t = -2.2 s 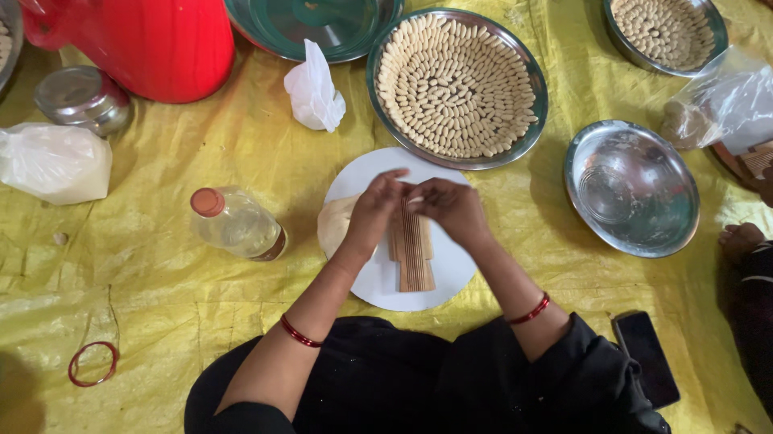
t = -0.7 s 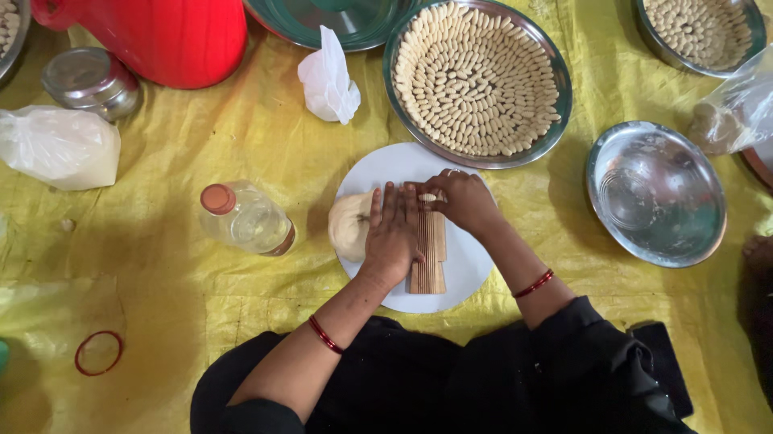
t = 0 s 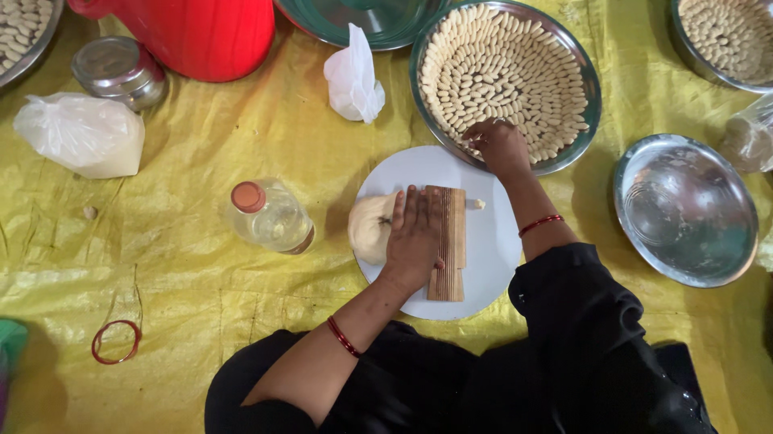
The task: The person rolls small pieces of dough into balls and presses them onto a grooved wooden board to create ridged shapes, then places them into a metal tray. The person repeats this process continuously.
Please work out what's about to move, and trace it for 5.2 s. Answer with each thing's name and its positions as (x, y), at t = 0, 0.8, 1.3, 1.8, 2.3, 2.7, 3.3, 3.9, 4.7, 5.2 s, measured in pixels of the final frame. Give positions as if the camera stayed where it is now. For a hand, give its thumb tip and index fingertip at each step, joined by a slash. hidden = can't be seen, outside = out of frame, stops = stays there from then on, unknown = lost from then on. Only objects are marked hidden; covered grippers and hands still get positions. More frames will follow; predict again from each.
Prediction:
small dough piece: (479, 204) (479, 204) (479, 204) (479, 204) (479, 204) (479, 204) hidden hidden hidden (430, 262)
left hand: (440, 265)/(433, 191) (440, 263)/(436, 193) (444, 269)/(438, 196) (445, 270)/(438, 195) (445, 268)/(438, 195) (448, 260)/(446, 195) (414, 202)/(454, 182) (419, 203)/(465, 194) (423, 217)/(477, 213) (391, 195)/(467, 186)
right hand: (472, 145)/(467, 137) (483, 153)/(481, 148) (491, 164)/(480, 155) (480, 144)/(479, 137) (477, 141)/(472, 138) (481, 210)/(478, 195) (398, 261)/(391, 199) (372, 279)/(381, 193) (375, 312)/(368, 219) (435, 232)/(422, 194)

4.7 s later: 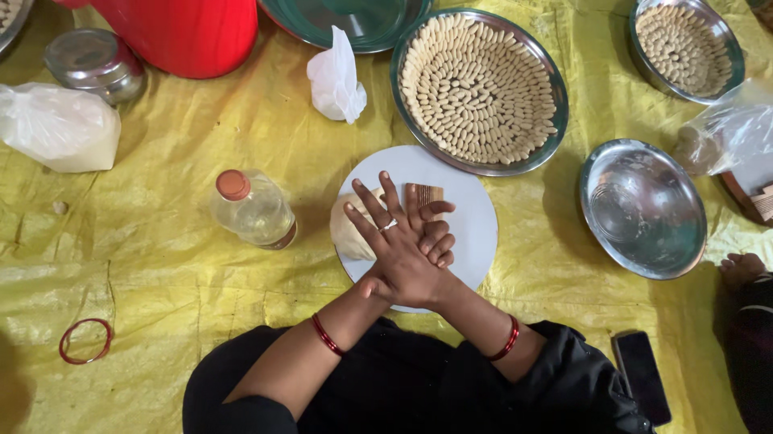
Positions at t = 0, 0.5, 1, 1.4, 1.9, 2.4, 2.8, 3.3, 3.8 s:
small dough piece: hidden (408, 248) (440, 201) (439, 198) (438, 193) (429, 197) (471, 143) (452, 143) (452, 142)
left hand: (402, 204)/(452, 199) (370, 182)/(442, 174) (428, 208)/(417, 165) (423, 246)/(419, 179) stops
right hand: (358, 287)/(349, 202) (413, 213)/(401, 179) (430, 214)/(433, 202) (421, 228)/(429, 206) (425, 205)/(433, 181) (427, 201)/(429, 188) (468, 148)/(468, 140) (456, 141)/(455, 137) (454, 141)/(451, 134)

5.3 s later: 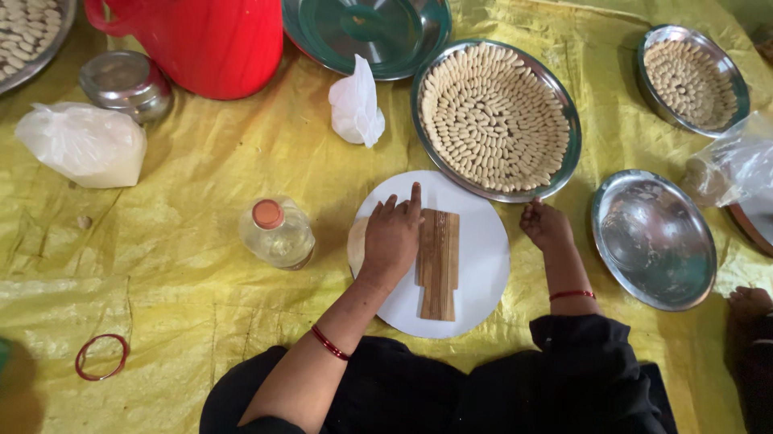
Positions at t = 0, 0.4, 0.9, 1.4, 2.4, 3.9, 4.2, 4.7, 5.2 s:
large dough lump: (358, 244) (358, 244) (395, 273) (413, 307) (460, 338) (449, 366) (443, 426) (421, 259) (404, 253)
fist-sized dough portion: hidden hidden hidden hidden hidden hidden (550, 263) (570, 257) outside
left hand: (421, 216)/(415, 183) (414, 230)/(402, 194) (399, 268)/(400, 259) (428, 286)/(422, 276) (503, 391)/(490, 360) (516, 364)/(486, 361) (488, 363)/(476, 354) (432, 271)/(424, 240) (425, 287)/(410, 223)
right hand: (536, 196)/(532, 197) (518, 209)/(511, 207) (468, 283)/(463, 262) (442, 330)/(455, 285) (557, 247)/(546, 259) (494, 271)/(489, 261) (550, 245)/(546, 240) (610, 237)/(589, 219) outside

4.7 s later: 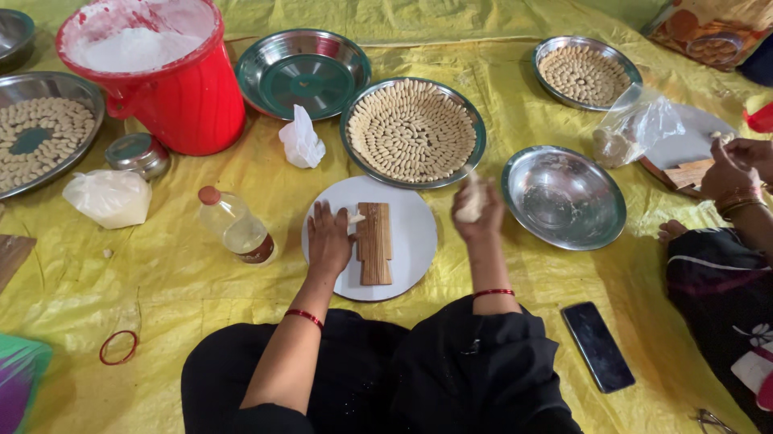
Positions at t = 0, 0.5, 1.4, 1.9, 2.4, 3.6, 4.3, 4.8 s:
large dough lump: (344, 223) (337, 227) (327, 237) (312, 259) stops
fist-sized dough portion: (471, 203) (669, 228) (354, 242) (389, 224) (361, 235) (385, 254) stops
left hand: (356, 232)/(343, 208) (362, 252)/(339, 204) (339, 235)/(348, 232) (388, 243)/(379, 228) (343, 216)/(353, 212) (360, 213)/(369, 203) (357, 214)/(352, 187) (390, 218)/(346, 181)
right hand: (494, 177)/(474, 168) (716, 212)/(709, 211) (357, 242)/(360, 222) (393, 220)/(394, 210) (385, 251)/(366, 218) (401, 208)/(386, 242) (410, 212)/(393, 241) (409, 224)/(370, 218)

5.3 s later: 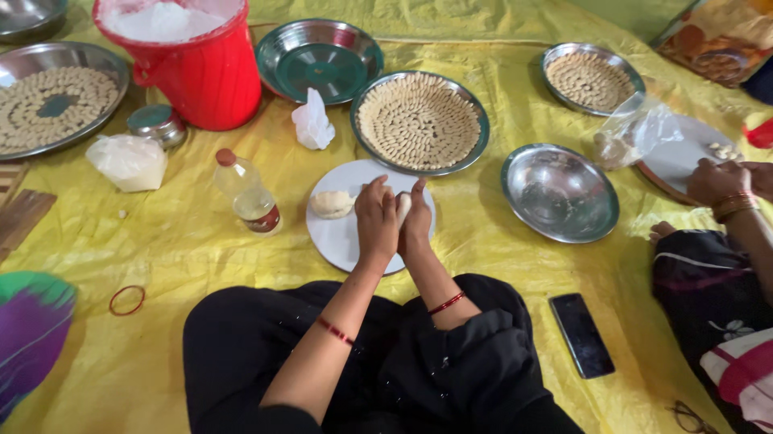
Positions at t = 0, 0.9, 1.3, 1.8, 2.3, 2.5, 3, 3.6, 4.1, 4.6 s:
fist-sized dough portion: (402, 207) (376, 209) (385, 196) (372, 200) (390, 196) (388, 193) (357, 210) (415, 199) (417, 200) (407, 204)
left hand: (391, 190)/(384, 177) (377, 195)/(375, 193) (372, 184)/(376, 177) (372, 197)/(368, 188) (385, 197)/(381, 184) (391, 194)/(382, 183) (329, 182)/(363, 196) (430, 195)/(394, 171) (412, 181)/(415, 166) (406, 190)/(363, 173)
right hand: (425, 182)/(397, 198) (382, 201)/(372, 199) (385, 204)/(379, 196) (373, 210)/(372, 197) (386, 200)/(384, 186) (389, 199)/(389, 180) (399, 194)/(394, 182) (425, 182)/(420, 188) (419, 187)/(406, 194) (402, 198)/(384, 193)

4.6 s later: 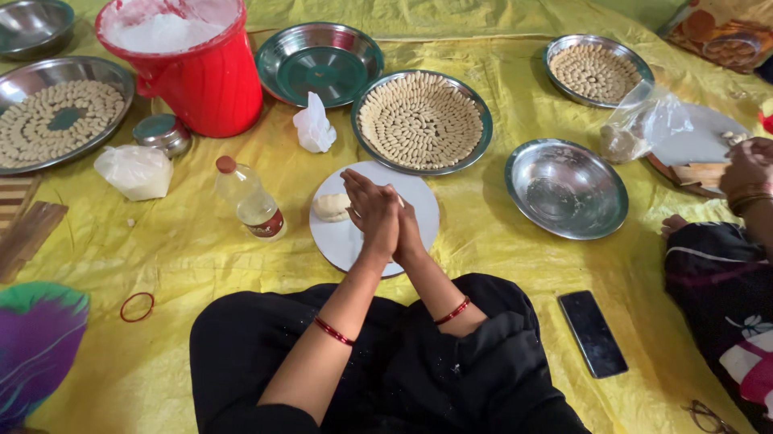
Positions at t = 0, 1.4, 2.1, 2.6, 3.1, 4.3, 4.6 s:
fist-sized dough portion: (397, 204) (388, 224) (393, 230) (399, 212) (404, 237) (393, 237) (345, 257)
left hand: (395, 190)/(353, 173) (407, 261)/(399, 255) (403, 220)/(406, 230) (399, 222)/(402, 216) (405, 254)/(396, 223) (365, 230)/(374, 187) (313, 195)/(328, 169)
right hand: (392, 197)/(375, 192) (394, 190)/(379, 203) (409, 186)/(377, 194) (418, 178)/(398, 180) (432, 174)/(415, 202) (378, 203)/(417, 140) (353, 265)/(368, 187)

